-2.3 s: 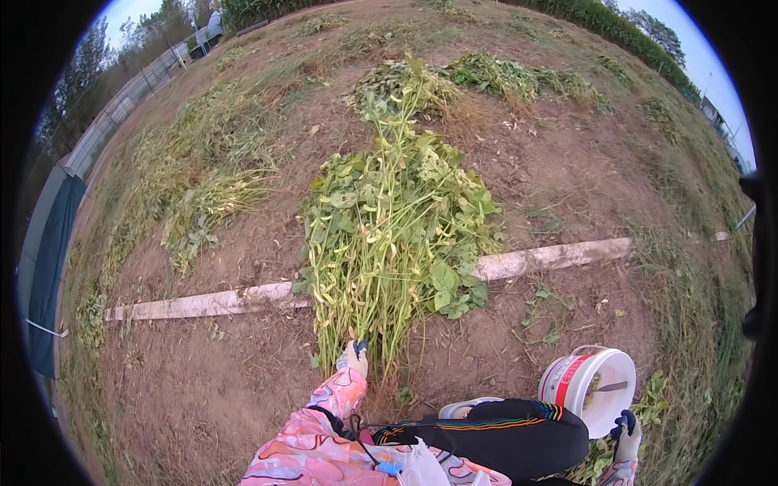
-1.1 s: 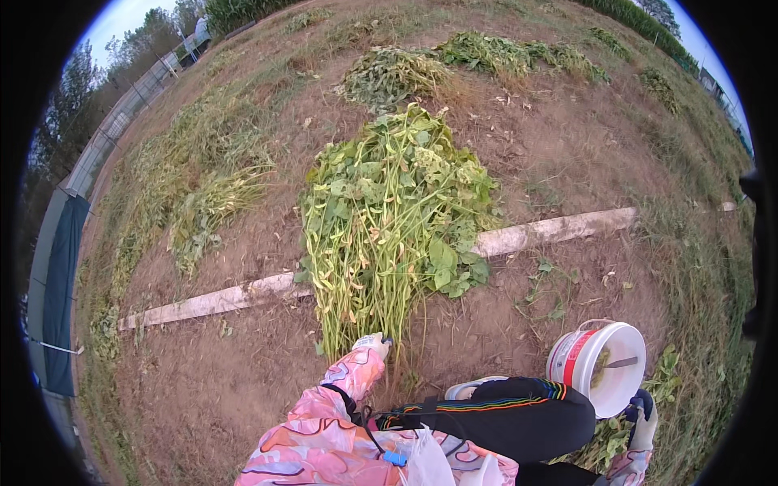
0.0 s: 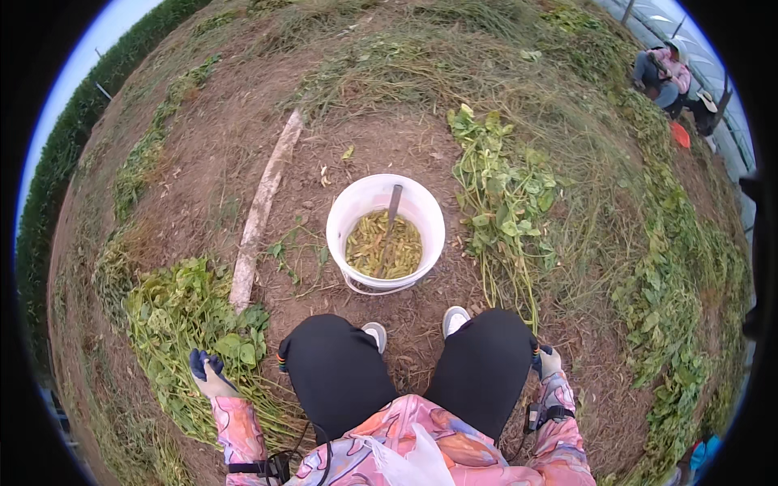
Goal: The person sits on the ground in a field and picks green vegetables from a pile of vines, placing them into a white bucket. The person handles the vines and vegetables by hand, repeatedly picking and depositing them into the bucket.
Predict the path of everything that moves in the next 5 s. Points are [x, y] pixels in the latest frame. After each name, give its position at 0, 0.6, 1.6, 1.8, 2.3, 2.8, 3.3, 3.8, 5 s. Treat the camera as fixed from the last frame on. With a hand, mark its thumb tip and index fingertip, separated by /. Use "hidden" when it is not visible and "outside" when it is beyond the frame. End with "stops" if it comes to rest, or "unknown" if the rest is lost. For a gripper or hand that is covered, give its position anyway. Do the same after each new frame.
leafy bean plant with pods: [502, 213] [511, 219] [550, 198] [526, 202] [524, 182] [498, 157] [453, 181] [450, 187] [433, 182]
left hand: [203, 361]/[192, 353] [349, 250]/[351, 232] [342, 247]/[351, 238] [344, 249]/[352, 239] [342, 257]/[352, 243] [413, 245]/[419, 238] [465, 242]/[473, 236] [457, 258]/[461, 250] [502, 280]/[509, 266]
right hand: [535, 347]/[534, 346] [514, 325]/[523, 325] [575, 303]/[582, 295] [562, 296]/[564, 291] [571, 284]/[579, 273] [548, 247]/[559, 232] [507, 278]/[519, 261] [500, 285]/[513, 267] [497, 291]/[503, 282]

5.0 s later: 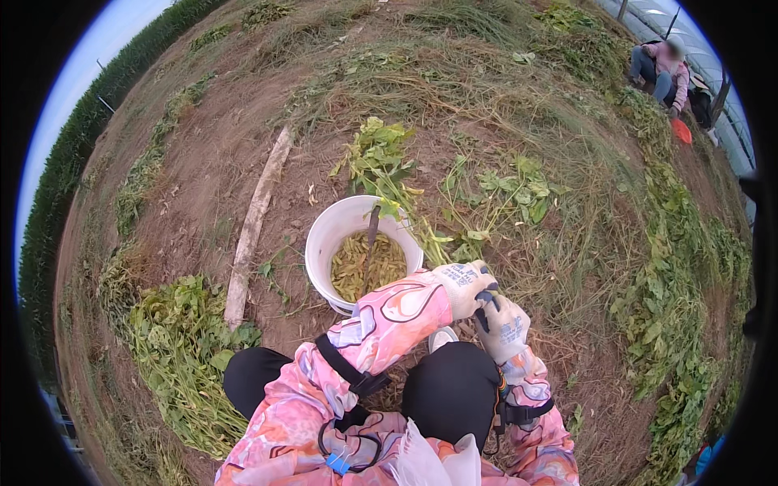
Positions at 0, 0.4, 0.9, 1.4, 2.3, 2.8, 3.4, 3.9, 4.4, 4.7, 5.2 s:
leafy bean plant with pods: [404, 204] [403, 201] [496, 189] [506, 218] [521, 132] [216, 127] [231, 334] [219, 340] [190, 345] [133, 346] [187, 382]
left hand: [483, 303]/[492, 287] [487, 287]/[494, 275] [474, 278]/[474, 238] [453, 290]/[458, 278] [460, 290]/[468, 275] [281, 278]/[281, 237] [263, 390]/[266, 389] [244, 403]/[254, 393] [201, 407]/[197, 402] [190, 458]/[186, 446] [259, 450]/[260, 443]
right hand: [480, 313]/[486, 304] [481, 316]/[493, 293] [564, 298]/[559, 296] [551, 326]/[542, 323] [588, 244]/[581, 232] [301, 246]/[283, 206] [328, 309]/[306, 280] [380, 277]/[358, 255] [386, 265]/[364, 245] [400, 251]/[377, 230] [409, 236]/[389, 217]

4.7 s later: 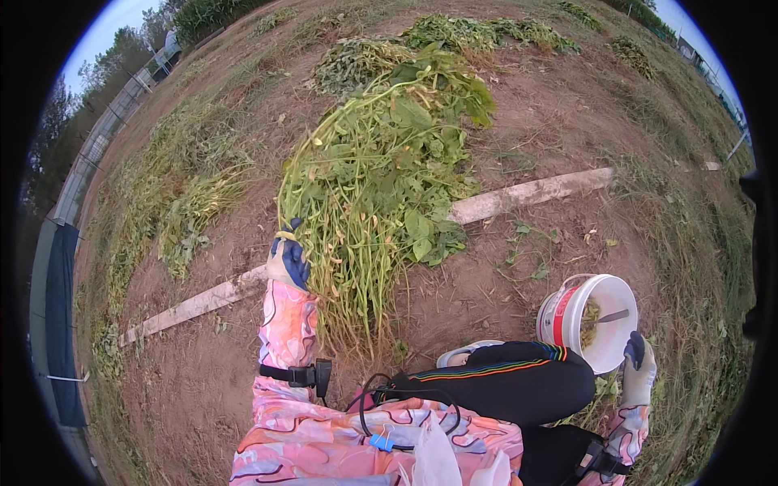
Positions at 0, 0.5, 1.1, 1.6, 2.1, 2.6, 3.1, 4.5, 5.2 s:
leafy bean plant with pods: [365, 112] [346, 185] stops
left hand: [289, 238]/[299, 226] [325, 295]/[334, 292] [328, 291]/[341, 292] [328, 303]/[334, 300] [318, 288]/[307, 288] [321, 208]/[313, 215] [330, 224]/[321, 225] [327, 218]/[324, 212] [323, 211]/[315, 214]
right hand: [628, 357]/[637, 335] [636, 356]/[643, 336] [637, 355]/[644, 338] [638, 360]/[646, 341] [638, 358]/[645, 339] [638, 351]/[644, 332] [645, 363]/[651, 347] [645, 372]/[652, 351] [646, 373]/[654, 353]

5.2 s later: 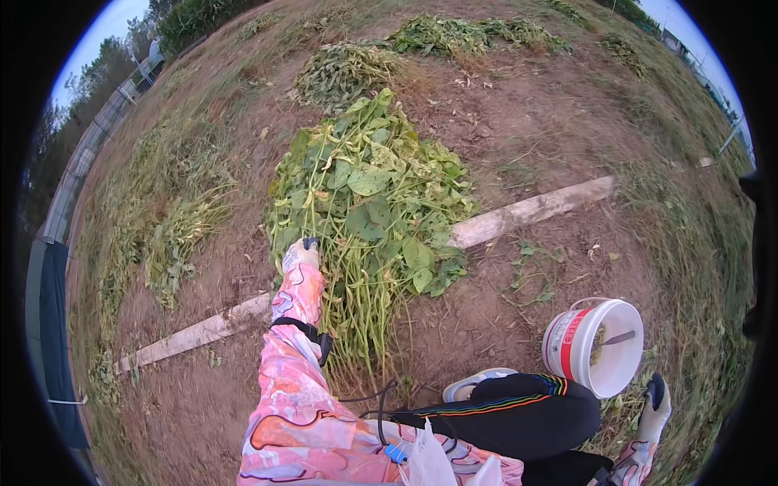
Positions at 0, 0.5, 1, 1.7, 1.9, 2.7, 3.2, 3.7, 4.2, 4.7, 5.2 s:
long-stemmed bean plant with sparse leaves: hidden hidden [598, 408] [598, 408] [598, 408] [576, 417] [580, 412] [585, 407] [606, 407] [630, 459] [641, 472]
left hand: [312, 242]/[303, 244] [296, 267]/[286, 261] [281, 253]/[276, 247] [602, 332]/[622, 324] [593, 339]/[607, 337] [594, 333]/[601, 327] [585, 325]/[593, 320] [577, 334]/[589, 328] [585, 339]/[596, 335] [589, 342]/[601, 338] [591, 346]/[604, 343]
right hand: [650, 395]/[659, 376] [663, 421]/[673, 405] outside/[610, 485] [538, 472]/[546, 472] [538, 465]/[550, 465] [505, 478]/[509, 477] [504, 480]/[504, 479] [505, 472]/[507, 471] [549, 475]/[559, 476] outside outside

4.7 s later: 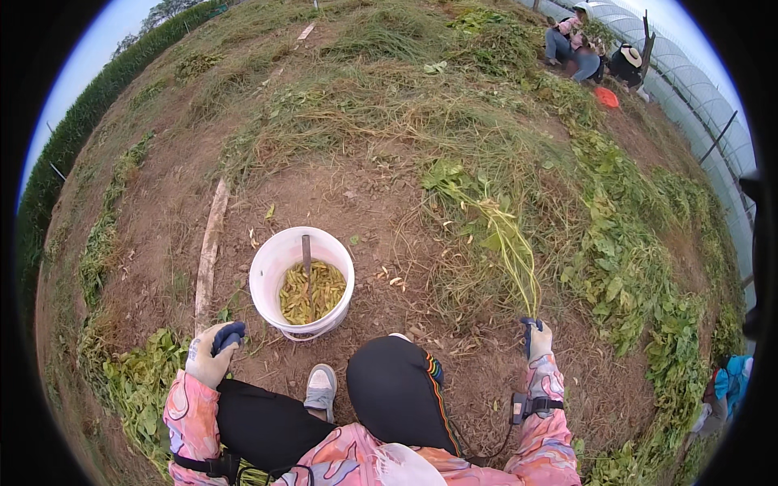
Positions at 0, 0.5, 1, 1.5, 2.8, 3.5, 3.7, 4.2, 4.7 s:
long-stemmed bean plant with sparse leaves: [498, 228] [513, 223] [487, 196] [466, 242] [430, 288] [422, 285] [428, 280] stops
left hand: [229, 344]/[233, 327] [236, 341]/[241, 323] [255, 337]/[258, 319] [363, 265]/[369, 264] [391, 276]/[395, 281] [390, 275]/[394, 271] [394, 279]/[399, 268] [404, 263]/[406, 255] [395, 260]/[402, 254]
right hand: [527, 319]/[521, 317] [547, 322]/[534, 320] [535, 303]/[533, 293] [538, 344]/[543, 334] [526, 354]/[530, 338] [522, 359]/[524, 342] stops

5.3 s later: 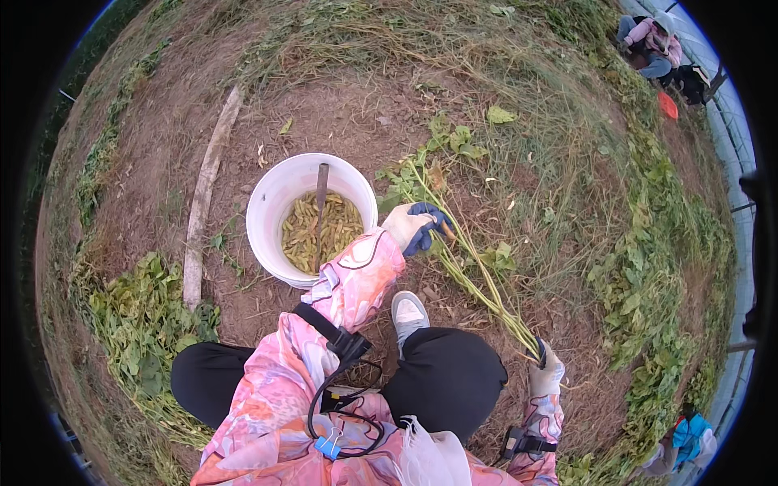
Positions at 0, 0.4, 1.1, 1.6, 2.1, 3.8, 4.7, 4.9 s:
long-stemmed bean plant with sparse leaves: [462, 258] [465, 253] [465, 250] [515, 249] [520, 241] [472, 230] [505, 241] [507, 230]
small yellow bean pod: [447, 230] [427, 227] hidden hidden hidden hidden hidden hidden
left hand: [436, 214]/[443, 222] [435, 208]/[440, 219] [416, 193]/[418, 185] [335, 177]/[337, 160] [349, 231]/[347, 213] [433, 259]/[437, 241] [428, 215]/[431, 201] [315, 220]/[314, 200]
right hand: [533, 357]/[541, 339] [531, 352]/[540, 338] [530, 359]/[536, 337] [536, 358]/[524, 356] [538, 363]/[525, 358] [510, 334]/[516, 322] [529, 363]/[532, 354] [535, 361]/[538, 351]

